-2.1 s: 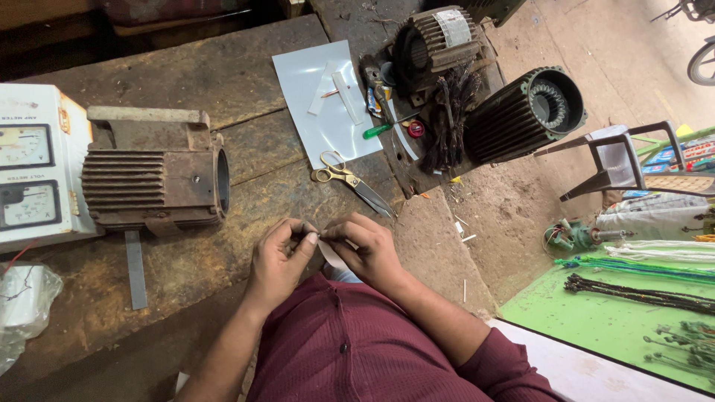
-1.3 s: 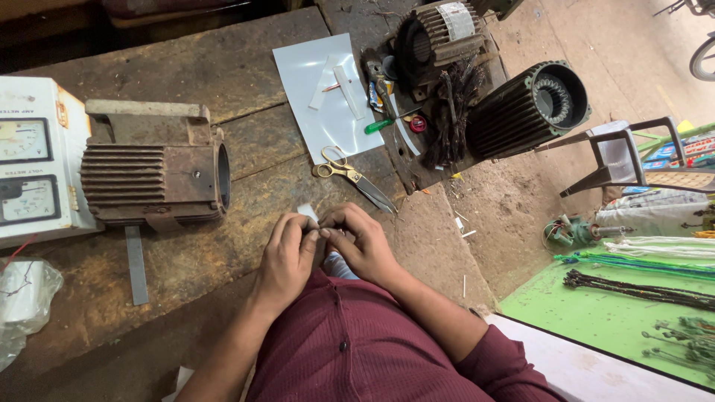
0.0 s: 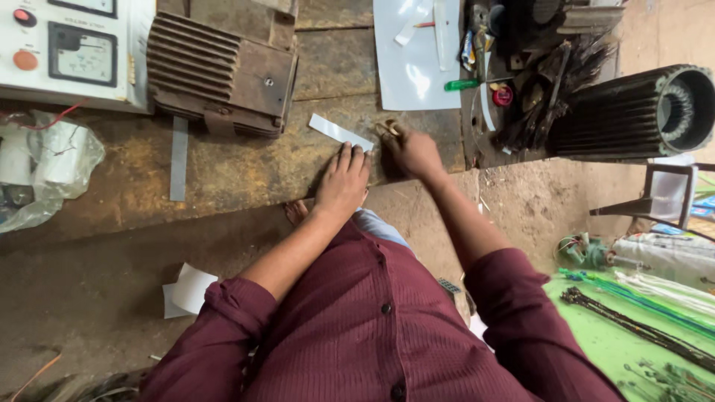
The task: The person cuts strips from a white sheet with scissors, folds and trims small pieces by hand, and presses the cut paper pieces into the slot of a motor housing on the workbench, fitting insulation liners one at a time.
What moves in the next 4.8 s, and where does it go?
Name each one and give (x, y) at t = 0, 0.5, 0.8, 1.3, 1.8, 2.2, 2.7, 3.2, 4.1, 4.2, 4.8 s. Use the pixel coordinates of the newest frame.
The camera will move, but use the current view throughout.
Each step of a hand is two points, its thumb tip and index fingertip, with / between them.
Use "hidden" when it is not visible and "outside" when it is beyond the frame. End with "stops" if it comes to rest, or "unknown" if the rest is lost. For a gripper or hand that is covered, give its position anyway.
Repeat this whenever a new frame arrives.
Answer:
gold-handled scissors: (397, 138) (391, 147) (392, 166) (398, 170) (415, 165) (418, 162) (388, 152) (386, 146) (417, 126) stops
white insulation strip: (341, 133) (341, 131) (341, 132) (355, 147) (378, 161) (383, 152) (330, 134) (331, 135) (372, 131) (366, 126) (303, 102)
left hand: (367, 187)/(369, 149) (364, 184)/(370, 150) (365, 181)/(369, 153) (373, 182)/(380, 177) (379, 149)/(372, 141) (384, 138)/(377, 132) (361, 166)/(364, 144) (359, 180)/(361, 146) (361, 126)/(362, 112) (355, 126)/(351, 113) (277, 177)/(268, 169)
right hand: (379, 137)/(386, 128) (376, 142)/(381, 139) (380, 148)/(381, 139) (378, 147)/(376, 159) (390, 157)/(395, 157) (394, 147)/(404, 149) (373, 144)/(382, 137) (365, 142)/(369, 130) (383, 140)/(391, 109) (370, 141)/(376, 112) (306, 100)/(303, 95)

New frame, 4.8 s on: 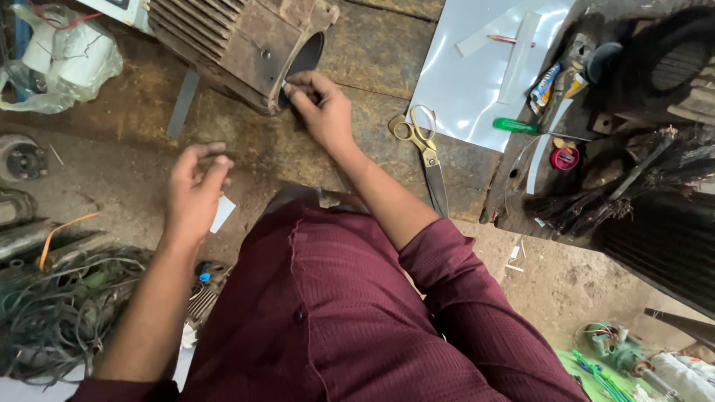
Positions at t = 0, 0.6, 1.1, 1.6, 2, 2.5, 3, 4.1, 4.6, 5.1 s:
white insulation strip: (483, 37) (483, 37) (483, 37) (483, 37) (483, 37) (483, 37) (483, 37) (423, 42) (326, 158) (314, 164)
left hand: (224, 160)/(222, 148) (200, 176)/(199, 167) (189, 152)/(187, 142) (152, 18)/(148, 3) (146, 10)/outside (146, 13)/outside (139, 21)/outside (242, 177)/(233, 160) (298, 187)/(294, 169) (271, 190)/(278, 181)
right hand: (291, 88)/(293, 81) (284, 78)/(292, 74) (297, 92)/(304, 86) (289, 88)/(296, 87) (285, 91)/(295, 88) (289, 114)/(269, 87) (430, 93)/(444, 67) (424, 80)/(427, 71) (310, 205)/(311, 194) (261, 233)/(263, 220)

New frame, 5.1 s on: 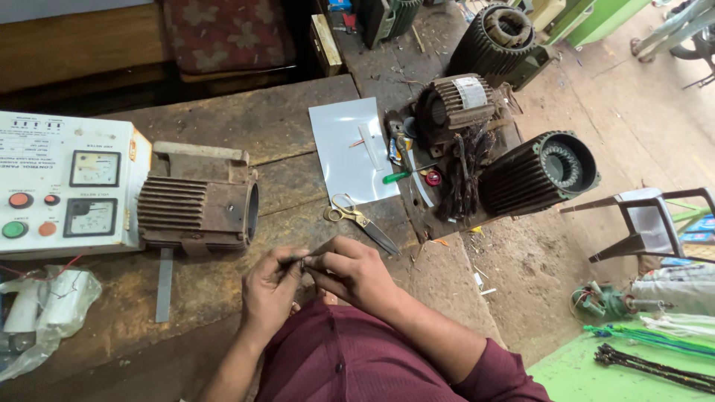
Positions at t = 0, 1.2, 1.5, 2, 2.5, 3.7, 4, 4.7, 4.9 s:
gold-handled scissors: (360, 220) (360, 220) (360, 220) (360, 220) (360, 220) (352, 215) (359, 237) (372, 223) (371, 220)
white insulation strip: (303, 264) (300, 299) (303, 297) (301, 290) (307, 287) (295, 247) (301, 232) (307, 225) (309, 223)
left hand: (300, 264)/(302, 254) (297, 309)/(291, 285) (292, 306)/(287, 285) (297, 289)/(295, 282) (303, 280)/(303, 274) (324, 266)/(323, 259) (326, 262)/(327, 236) (324, 239)/(328, 210) (314, 233)/(317, 206)
right hand: (316, 277)/(315, 264) (305, 304)/(308, 293) (326, 287)/(328, 273) (312, 305)/(310, 292) (314, 285)/(320, 279) (334, 223)/(338, 201) (327, 239)/(331, 228) (335, 215)/(346, 218) (335, 214)/(346, 218)

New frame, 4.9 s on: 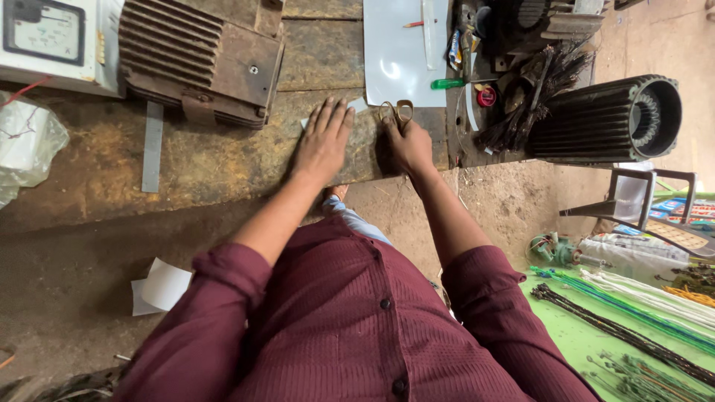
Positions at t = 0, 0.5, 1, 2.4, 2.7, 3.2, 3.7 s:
gold-handled scissors: (398, 125) (393, 128) (393, 128) (397, 124) (416, 138) (459, 152) (459, 136)
white insulation strip: (338, 111) (328, 132) (321, 133) (310, 139) (389, 140) (392, 145) (411, 142)
left hand: (347, 125)/(359, 92) (346, 143)/(361, 119) (349, 152)/(363, 126) (362, 131)/(373, 118) (393, 166)/(404, 157) (362, 132)/(358, 128) (381, 120)/(379, 116)
right hand: (377, 108)/(385, 116) (371, 114)/(384, 119) (370, 114)/(382, 118) (384, 114)/(385, 109) (395, 131)/(383, 128) (429, 156)/(430, 141) (432, 132)/(435, 119)

